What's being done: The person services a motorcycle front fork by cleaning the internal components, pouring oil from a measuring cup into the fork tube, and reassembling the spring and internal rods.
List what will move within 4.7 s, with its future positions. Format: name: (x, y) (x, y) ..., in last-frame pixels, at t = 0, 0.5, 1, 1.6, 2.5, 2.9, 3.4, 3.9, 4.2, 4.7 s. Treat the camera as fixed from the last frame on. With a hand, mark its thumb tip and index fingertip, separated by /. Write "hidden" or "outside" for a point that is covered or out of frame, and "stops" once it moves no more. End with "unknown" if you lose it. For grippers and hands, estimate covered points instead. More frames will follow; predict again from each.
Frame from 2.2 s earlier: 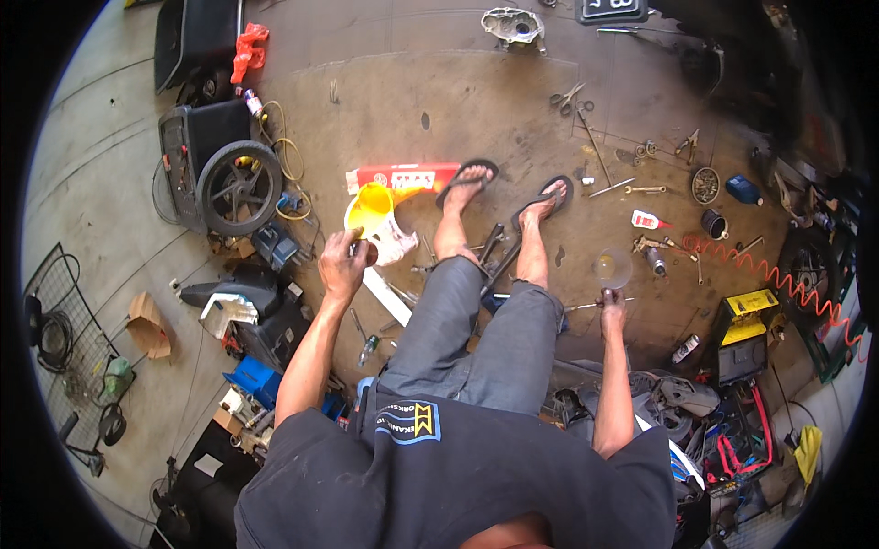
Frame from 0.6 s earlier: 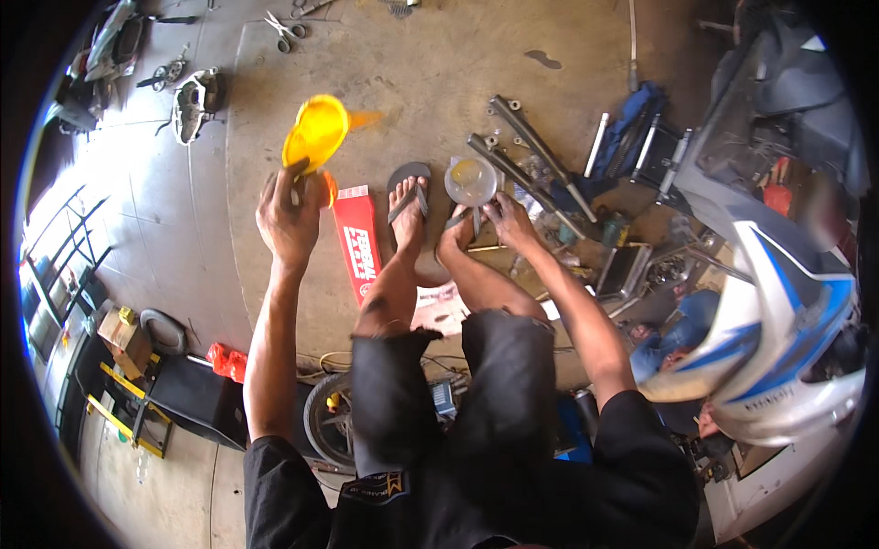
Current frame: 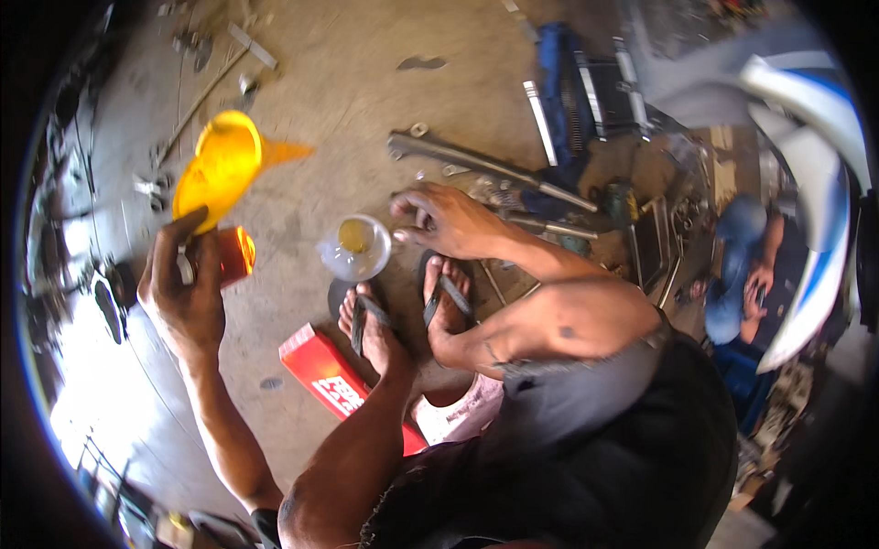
yellow plastic funnel: (231, 158) (703, 385) (748, 36) hidden hidden hidden hidden hidden hidden hidden
clear plastic measuring cup: (356, 247) (356, 247) (356, 247) (356, 247) (485, 238) (665, 260) (693, 260) (692, 259) (690, 256) (680, 250)
small amber oil bottle: (227, 257) (410, 413) (387, 449) (363, 406) (273, 402) (267, 391) (250, 378) (242, 367) (252, 378) (265, 386)
white bottle cap: (184, 266) (290, 456) (326, 463) (288, 416) (202, 417) (190, 403) (172, 382) (162, 364) (173, 380) (186, 390)
left hand: (200, 238)/(195, 217) (419, 372)/(371, 249) (369, 407)/(349, 361) (339, 350)/(318, 333) (235, 365)/(214, 330) (249, 356)/(206, 300) (235, 344)/(189, 293) (230, 336)/(184, 283) (242, 346)/(190, 292) (253, 353)/(205, 293)
right hand: (404, 241)/(403, 210) (460, 229)/(459, 191) outside (642, 4)/(637, 6) (483, 259)/(479, 243) (664, 265)/(669, 253) (682, 248)/(690, 239) (681, 245)/(691, 235) (679, 244)/(688, 236) (671, 246)/(679, 239)

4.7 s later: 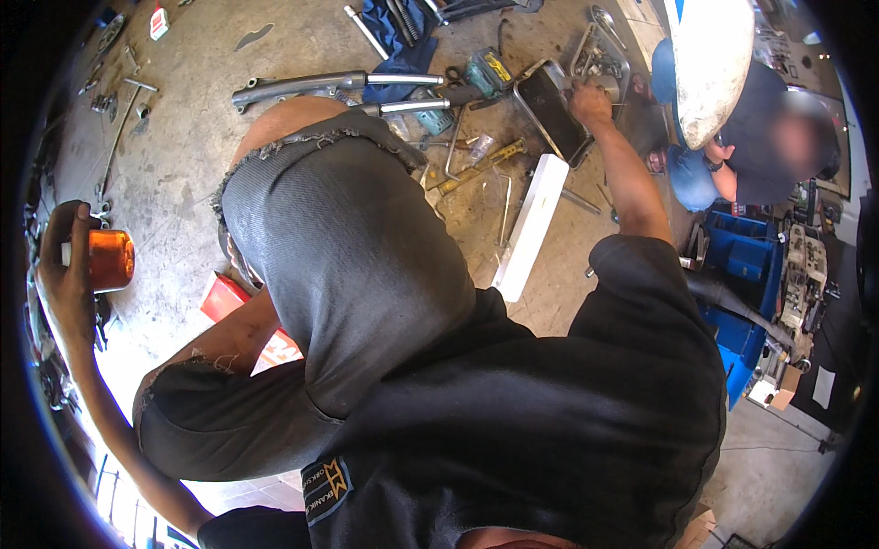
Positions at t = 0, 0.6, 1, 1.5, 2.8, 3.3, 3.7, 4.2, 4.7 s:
clear plastic measuring cup: (563, 85) (556, 91) (557, 101) (568, 103) (169, 125) stops
small amber oil bottle: (106, 259) (106, 260) (105, 262) (107, 262) (228, 294) (221, 220) hidden hidden hidden
white bottle cap: (66, 254) (66, 254) (65, 256) (67, 256) hidden (195, 235) hidden hidden hidden
left hand: (87, 221)/(79, 207) (84, 216)/(78, 208) (83, 219)/(75, 209) (84, 219)/(80, 211) (204, 277)/(208, 279) (202, 238)/(192, 232) (213, 259)/(209, 246) (197, 232)/(192, 231) (209, 226)/(200, 219)
right hand: (565, 93)/(575, 85) (561, 96)/(572, 91) (558, 97)/(573, 99) (591, 105)/(580, 112) (198, 73)/(208, 73) (258, 237)/(240, 224) (267, 252)/(239, 254) (253, 225)/(226, 201) (266, 234)/(233, 229)

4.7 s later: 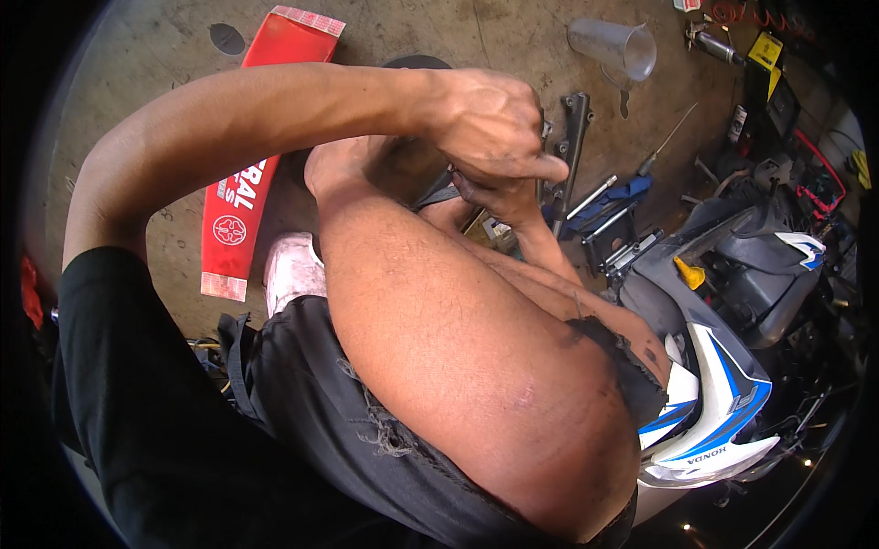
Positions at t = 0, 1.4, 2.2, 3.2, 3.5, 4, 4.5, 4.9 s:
left hand: (519, 174)/(532, 156) (448, 100)/(436, 86) stops
right hand: (454, 189)/(466, 142) (633, 87)/(669, 100) (626, 89)/(665, 99) unknown

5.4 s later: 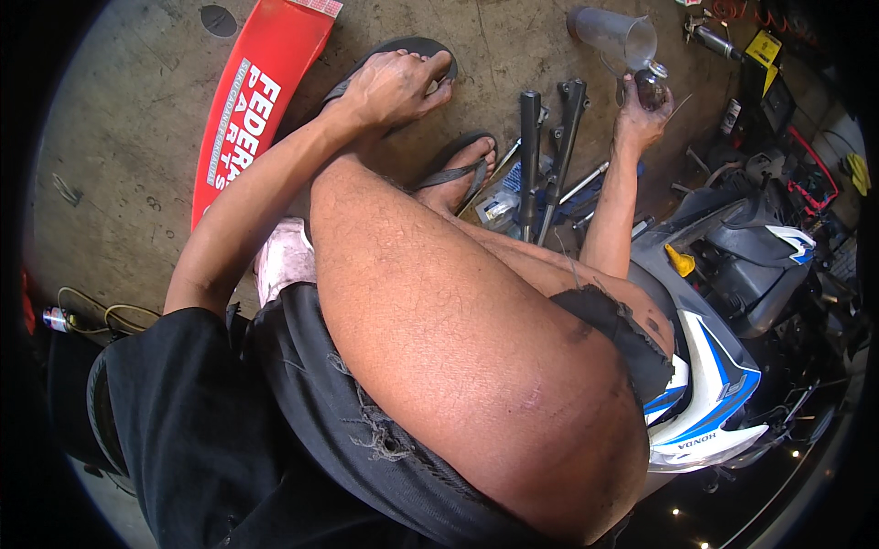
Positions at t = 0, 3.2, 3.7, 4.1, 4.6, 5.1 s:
small amber oil bottle: (648, 86) (658, 99) (658, 99) (660, 99) (546, 95) (481, 63)
right hand: (626, 76)/(663, 90) (634, 89)/(663, 97) (633, 87)/(665, 100) (636, 87)/(660, 94) (520, 87)/(557, 77) (452, 67)/(490, 42)

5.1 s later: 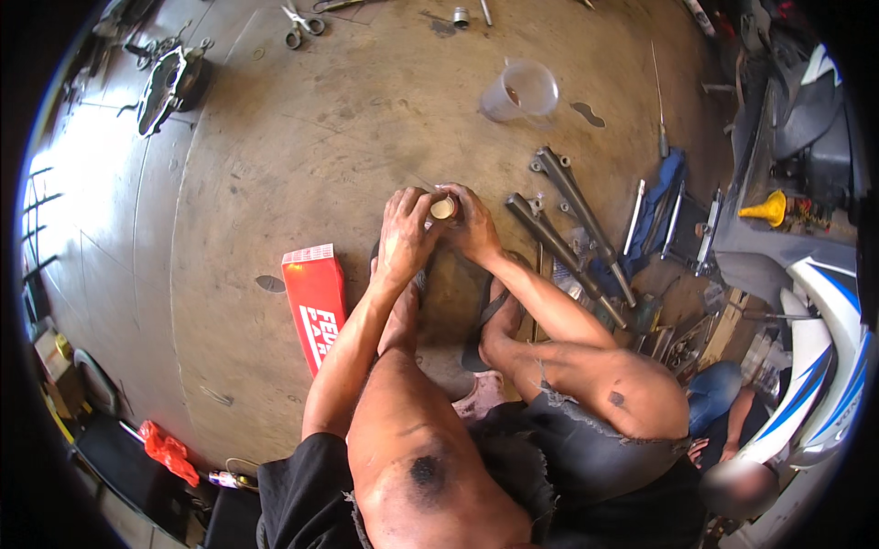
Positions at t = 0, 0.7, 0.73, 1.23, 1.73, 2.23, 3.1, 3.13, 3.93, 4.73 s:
clear plastic measuring cup: (521, 92) (521, 92) (521, 92) (521, 92) (521, 92) (521, 92) (521, 92) (521, 92) (521, 92) (537, 133)
small amber oil bottle: (446, 213) (440, 215) (442, 215) (465, 230) (460, 228) (402, 183) (350, 174) stops
white bottle cap: (441, 209) (442, 212) (443, 211) (465, 230) (451, 229) (386, 179) (344, 173) stops
motorcycle front fork tube: (566, 257) (566, 257) (566, 257) (566, 257) (566, 257) (566, 257) (606, 277) (621, 279) (575, 278) (509, 246)
left hand: (445, 223)/(443, 197) (435, 224)/(450, 203) (436, 222)/(452, 201) (469, 249)/(470, 214) (449, 248)/(453, 217) (393, 186)/(382, 162) (427, 219)/(433, 191) (453, 231)/(465, 200) (542, 279)/(550, 248) (523, 243)/(520, 221)
right hand: (438, 225)/(446, 188) (432, 230)/(440, 186) (432, 229)/(440, 185) (487, 197)/(451, 190) (484, 232)/(446, 201) (449, 218)/(447, 209) (661, 305)/(651, 300) (670, 305)/(659, 298) (551, 282)/(571, 263) (572, 138)/(574, 127)

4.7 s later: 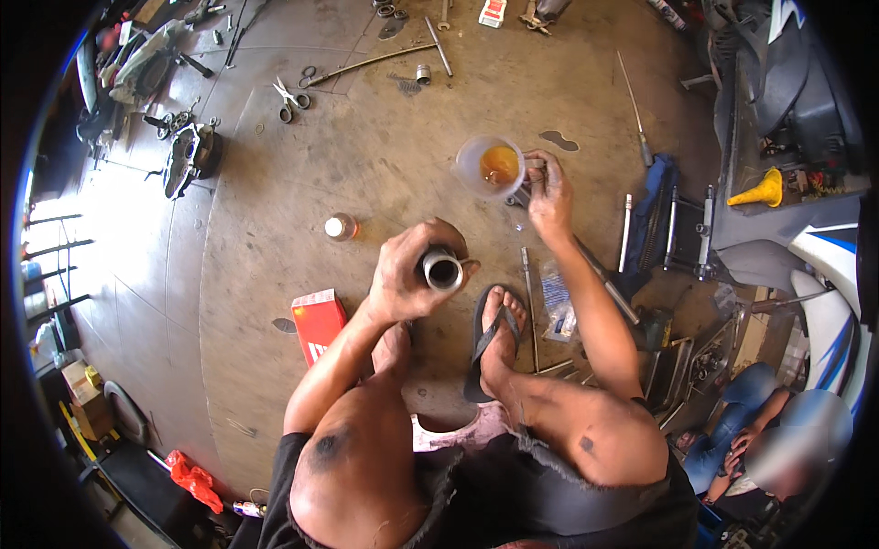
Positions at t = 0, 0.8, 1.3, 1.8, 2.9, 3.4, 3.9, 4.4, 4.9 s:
clear plastic measuring cup: (492, 167) (559, 225) (545, 209) (524, 222) (523, 232) (520, 229) (527, 230) (523, 227) (521, 238)
motorcycle front fork tube: (439, 270) (429, 296) (434, 296) (434, 302) (438, 297) (439, 292) stops
left hand: (464, 268)/(452, 248) (477, 259)/(472, 187) (480, 255)/(482, 208) (487, 255)/(490, 237) (495, 254)/(495, 233) (492, 250)/(495, 225) (493, 247)/(495, 225) (494, 248)/(495, 231) (491, 242)/(496, 222)
right hand: (530, 166)/(529, 154) (642, 164)/(631, 120) (637, 146)/(618, 97) (626, 147)/(592, 87) (630, 156)/(591, 87) (627, 151)/(583, 82) (633, 161)/(587, 85) (631, 159)/(581, 85) (633, 168)/(584, 94)

